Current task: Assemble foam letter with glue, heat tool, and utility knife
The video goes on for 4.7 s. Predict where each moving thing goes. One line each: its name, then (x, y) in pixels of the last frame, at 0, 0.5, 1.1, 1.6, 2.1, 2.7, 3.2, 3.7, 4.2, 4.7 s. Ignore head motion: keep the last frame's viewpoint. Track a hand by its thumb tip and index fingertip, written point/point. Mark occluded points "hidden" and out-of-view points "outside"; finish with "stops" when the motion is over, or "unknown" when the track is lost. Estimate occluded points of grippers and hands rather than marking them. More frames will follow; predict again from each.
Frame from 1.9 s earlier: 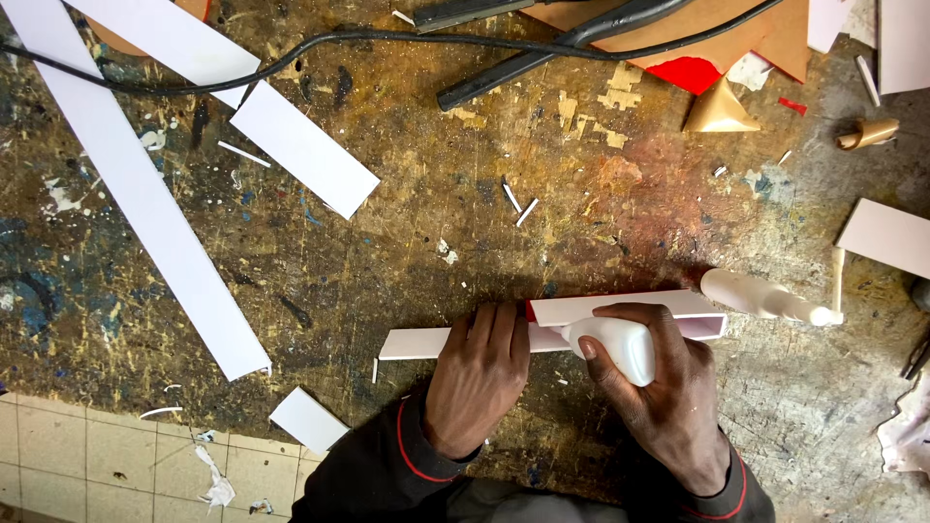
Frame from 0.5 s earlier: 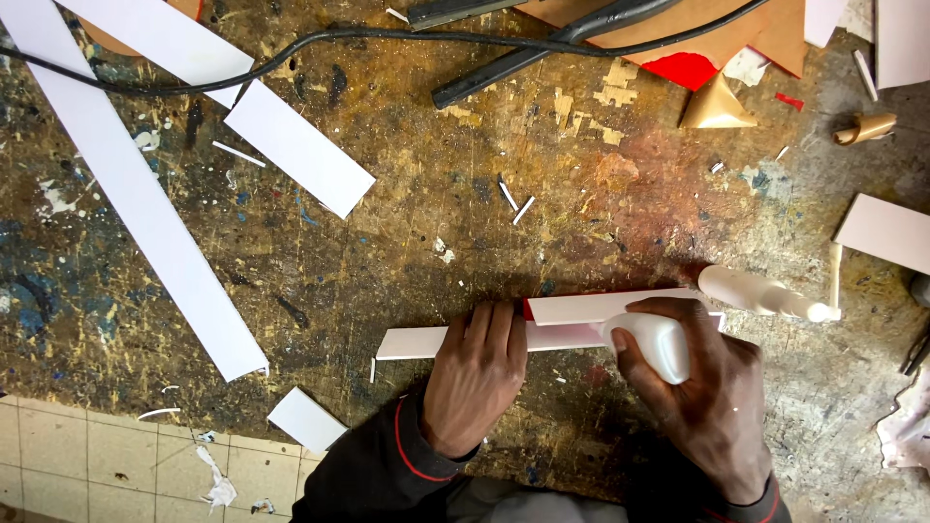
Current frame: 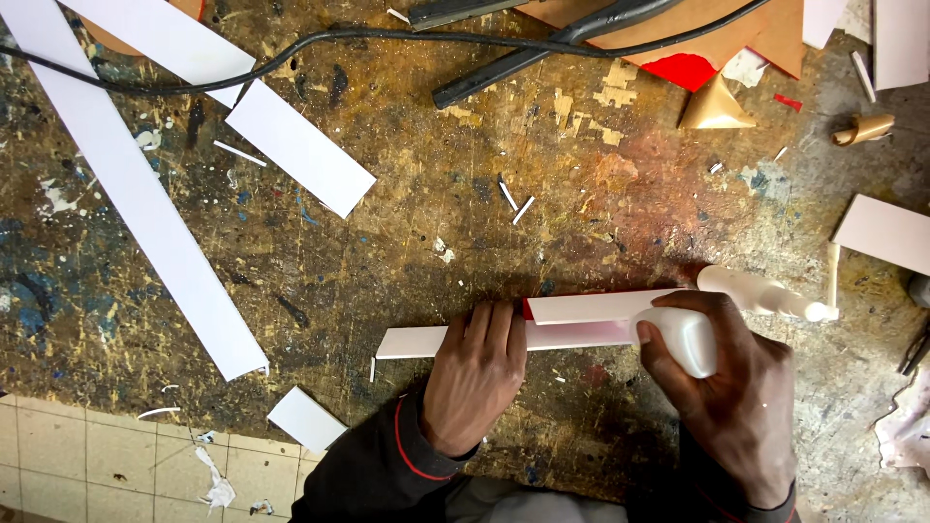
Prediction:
red and white foam letter: (581, 321) (576, 318) (577, 305) (583, 301) (578, 303) (550, 300) (543, 300) (577, 293) (580, 298) (583, 302)
glue bottle with thin nozzle: (683, 340) (693, 315) (592, 239) stops
small white spray bottle: (753, 292) (753, 292) (753, 292) (761, 285) (694, 398) (606, 351) (595, 345) (770, 334) (804, 313) (797, 299)
left hand: (505, 330)/(511, 334) (502, 320)/(508, 321) (522, 320)/(515, 302) (513, 316)/(507, 307) (510, 312)/(508, 308) (511, 306)/(510, 296) (509, 304)/(508, 297) (511, 308)/(503, 299) (512, 319)/(503, 311) (516, 321)/(508, 313)
right hand: (645, 331)/(666, 311) (687, 332)/(716, 301) (664, 356)/(713, 318) (725, 302)/(752, 307) (669, 397)/(678, 426) (576, 349)/(610, 324) (568, 343)/(602, 326) (821, 325)/(803, 282) (774, 320)/(790, 300) (705, 400)/(709, 384)

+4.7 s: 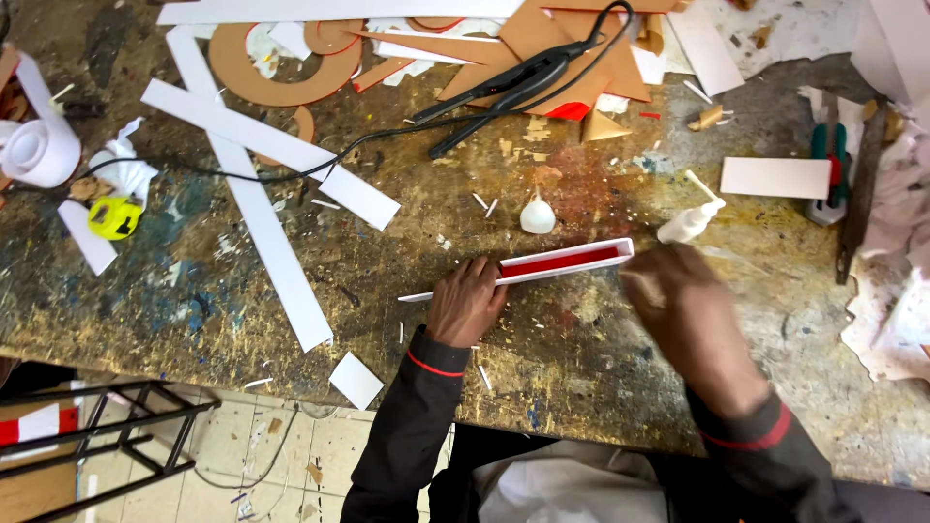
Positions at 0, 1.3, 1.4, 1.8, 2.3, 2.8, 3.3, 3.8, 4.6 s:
right hand: (620, 286)/(620, 274) (552, 274)/(551, 272) (554, 278)/(553, 272) (553, 272)/(553, 270) (553, 275)/(552, 269) (555, 271)/(552, 268) (554, 272)/(551, 270) (553, 270)/(553, 265) (616, 244)/(616, 235)

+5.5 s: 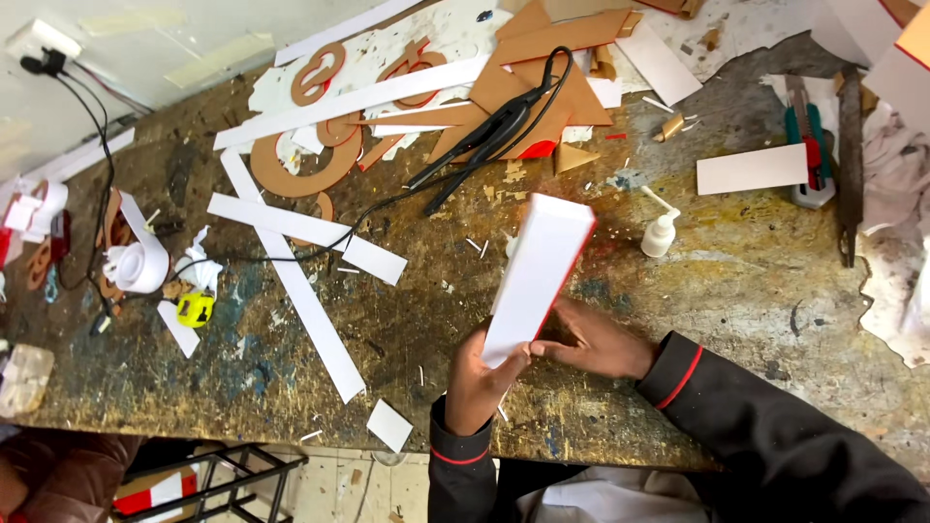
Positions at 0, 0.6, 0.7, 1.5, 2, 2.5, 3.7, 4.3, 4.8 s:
red and white foam letter: (535, 283) (525, 279) (533, 284) (500, 297) (536, 290) (550, 298) (532, 311) (552, 319) (566, 322)
left hand: (521, 355)/(522, 345) (525, 343)/(530, 333) (526, 346)/(528, 347) (507, 344)/(509, 343) (526, 351)/(525, 353) (541, 358)/(538, 361) (510, 360)/(519, 377) (523, 340)/(540, 376) (536, 353)/(549, 384)
right hand: (529, 352)/(517, 289) (530, 341)/(514, 285) (537, 324)/(522, 282) (551, 304)/(529, 297) (582, 261)/(546, 254) (585, 258)/(574, 226) (568, 295)/(554, 254) (532, 300)/(529, 278) (597, 234)/(568, 234)

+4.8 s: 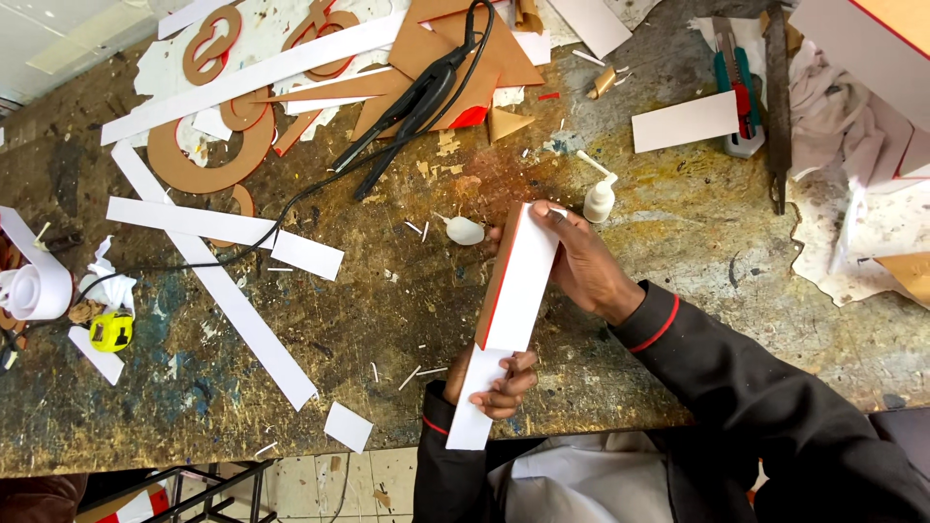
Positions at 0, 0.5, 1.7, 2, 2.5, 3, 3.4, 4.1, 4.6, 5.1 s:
red and white foam letter: (511, 302) (524, 304) (524, 302) (512, 285) (508, 294) (508, 294) (508, 294) (508, 294) (499, 296) (557, 259)
black corded flat iron heat tool: (408, 113) (408, 113) (408, 113) (408, 113) (408, 113) (431, 90) (418, 94) (306, 187) (484, 305) (436, 359)
left hand: (486, 334)/(503, 363) (515, 366)/(523, 341) (544, 357)/(496, 302) (502, 335)/(483, 304) (395, 217)/(396, 214) (418, 114)/(419, 113) (430, 113)/(412, 90) (320, 180)/(256, 145) (438, 394)/(419, 395) (520, 358)/(492, 357)
right hand: (533, 207)/(505, 208) (566, 187)/(508, 217) (556, 203)/(527, 216) (522, 199)/(509, 189) (519, 171)/(484, 159) (527, 171)/(502, 174) (528, 165)/(503, 176) (436, 254)/(437, 222) (466, 316)/(468, 279) (440, 388)/(451, 346)

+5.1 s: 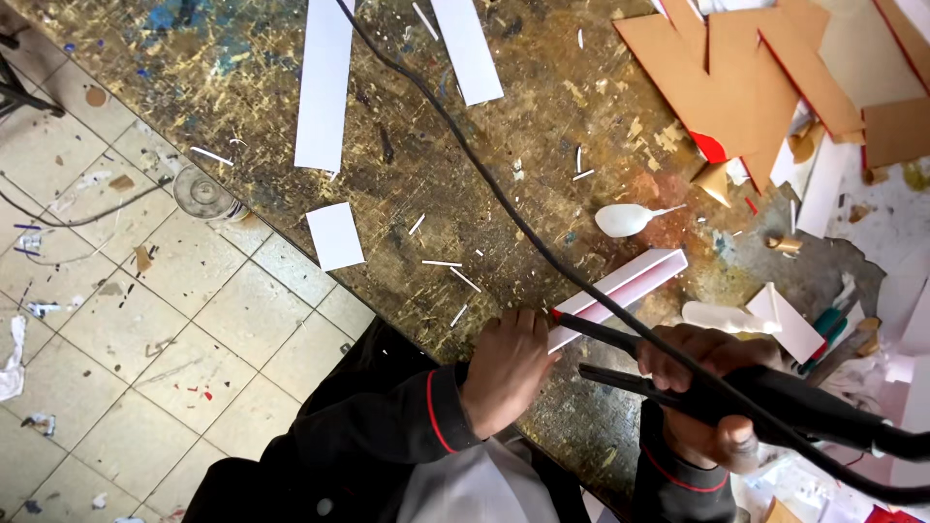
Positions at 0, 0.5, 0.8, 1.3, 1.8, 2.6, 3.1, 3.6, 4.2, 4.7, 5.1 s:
red and white foam letter: (603, 299) (610, 305) (612, 306) (604, 314) (609, 317) (608, 315) (609, 315) (608, 314) (604, 307) stops
black corded flat iron heat tool: (734, 392) (674, 366) (679, 355) (675, 367) (660, 337) (664, 341) (673, 334) (678, 325) (685, 349) (694, 355) (698, 355)
left hand: (559, 356)/(533, 329) (535, 343)/(537, 331) (536, 344)/(536, 341) (531, 329)/(533, 323) (538, 321)/(541, 301) (535, 321)/(545, 325) (537, 319)/(541, 321) (536, 318)/(541, 320) (563, 341)/(549, 317) (563, 329)/(554, 309) (562, 325)/(554, 312)
right hand: (733, 426)/(714, 377) (672, 394)/(664, 357) (674, 387)/(658, 352) (676, 397)/(672, 355) (675, 381)/(663, 348) (671, 392)/(660, 348) (679, 378)/(672, 340) (672, 348)/(668, 327) (657, 347)/(663, 336) (652, 351)/(652, 346) (655, 348)/(653, 345)

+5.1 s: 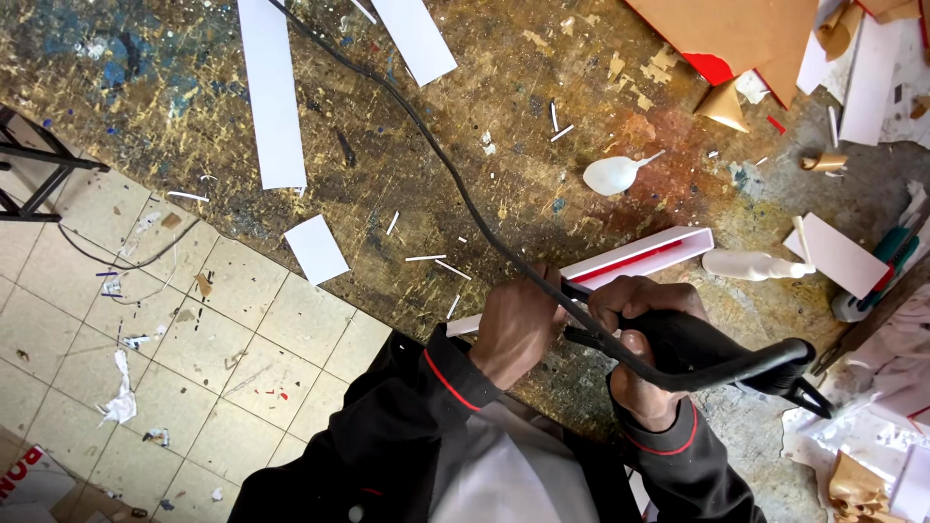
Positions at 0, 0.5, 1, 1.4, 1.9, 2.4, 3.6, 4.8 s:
black corded flat iron heat tool: (664, 337) (667, 338) (663, 340) (663, 337) (658, 340) (658, 341) (657, 343) (776, 31)
left hand: (564, 299)/(553, 287) (556, 314)/(551, 295) (576, 304)/(553, 295) (572, 305)/(556, 290) (575, 303)/(556, 291) (576, 302)/(555, 292) (576, 300)/(556, 290) (524, 325)/(524, 315)
right hand: (630, 328)/(633, 322) (632, 331)/(637, 313) (627, 333)/(636, 317) (630, 329)/(640, 315) (631, 328)/(639, 313) (630, 330)/(639, 315) (629, 331)/(638, 316) outside

